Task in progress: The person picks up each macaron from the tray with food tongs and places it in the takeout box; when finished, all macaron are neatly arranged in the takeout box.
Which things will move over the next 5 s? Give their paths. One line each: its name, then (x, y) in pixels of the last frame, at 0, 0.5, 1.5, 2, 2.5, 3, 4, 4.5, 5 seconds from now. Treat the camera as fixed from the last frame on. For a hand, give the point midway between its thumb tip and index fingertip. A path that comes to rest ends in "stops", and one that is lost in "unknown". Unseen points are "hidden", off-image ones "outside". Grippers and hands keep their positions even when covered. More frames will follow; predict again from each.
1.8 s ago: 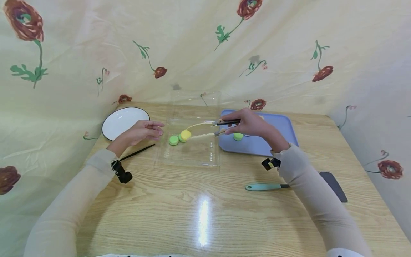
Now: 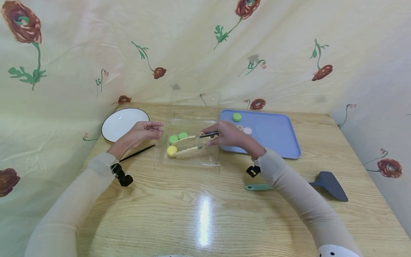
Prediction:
food tongs with cream tips: (198, 142) (197, 142) (197, 141) (200, 138) (215, 132) (243, 126) (277, 130) stops
right hand: (211, 139) (209, 140) (210, 140) (213, 136) (227, 131) (256, 125) (291, 129) stops

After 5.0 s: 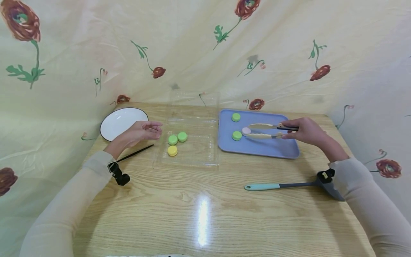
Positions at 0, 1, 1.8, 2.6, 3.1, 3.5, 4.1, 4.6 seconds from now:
food tongs with cream tips: (274, 131) (273, 132) (275, 132) (273, 129) (267, 127) (256, 124) (236, 126) (225, 130)
pale pink macaron: (246, 131) (246, 131) (248, 130) (245, 126) (237, 123) (225, 122) (206, 126) (197, 133)
right hand: (288, 130) (286, 131) (288, 132) (288, 129) (281, 126) (270, 124) (251, 125) (240, 130)

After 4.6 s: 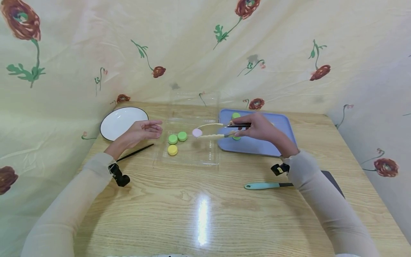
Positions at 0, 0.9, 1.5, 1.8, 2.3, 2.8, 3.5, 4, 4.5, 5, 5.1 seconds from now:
food tongs with cream tips: (225, 130) (210, 139) (208, 143) (207, 142) (205, 144) (207, 144) (219, 130) (238, 122) (257, 117) (265, 115) (266, 115)
pale pink macaron: (197, 133) (184, 149) (184, 153) stops
right hand: (240, 130) (224, 138) (221, 141) (220, 141) (218, 142) (220, 142) (233, 129) (252, 122) (268, 120) (277, 116) (276, 116)

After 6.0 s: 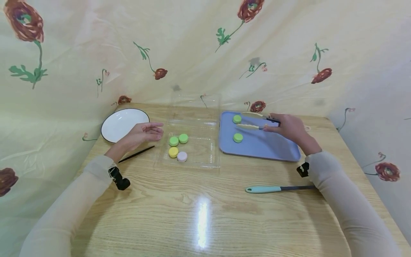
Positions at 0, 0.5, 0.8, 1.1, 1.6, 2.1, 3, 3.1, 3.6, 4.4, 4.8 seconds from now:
food tongs with cream tips: (263, 123) (262, 122) (262, 123) (262, 123) (262, 123) (261, 122) (261, 124) (261, 124) (263, 121) (259, 118) (252, 119)
green macaron: (237, 119) (237, 119) (237, 119) (237, 119) (237, 119) (237, 119) (237, 118) (238, 118) (239, 113) (232, 108) (224, 111)
right hand: (273, 125) (271, 123) (271, 122) (272, 122) (272, 122) (272, 122) (271, 123) (272, 123) (274, 121) (272, 119) (265, 121)

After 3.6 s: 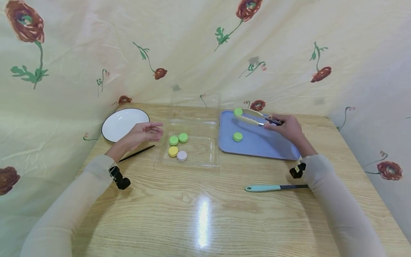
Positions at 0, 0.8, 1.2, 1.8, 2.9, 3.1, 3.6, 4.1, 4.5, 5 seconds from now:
food tongs with cream tips: (263, 121) (259, 117) (251, 119) (235, 128) (218, 136) (217, 136) (214, 138) (214, 137) (215, 135) (228, 128)
green macaron: (238, 112) (232, 107) (223, 110) (205, 126) (190, 141) (190, 142) (187, 144) (191, 145) stops
right hand: (274, 120) (271, 118) (264, 120) (247, 129) (228, 135) (227, 136) (224, 137) (223, 136) (225, 134) (238, 129)

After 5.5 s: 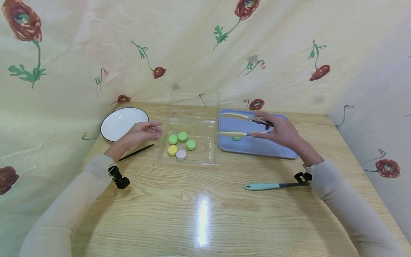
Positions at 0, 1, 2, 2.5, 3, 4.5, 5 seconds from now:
food tongs with cream tips: (249, 126) (260, 135) (261, 135) (261, 136) (261, 136) (257, 133) (254, 130)
green macaron: (236, 136) (236, 136) (236, 136) (236, 136) (236, 135) (232, 131) (229, 126)
right hand: (260, 127) (270, 134) (272, 134) (272, 135) (272, 135) (268, 132) (266, 129)

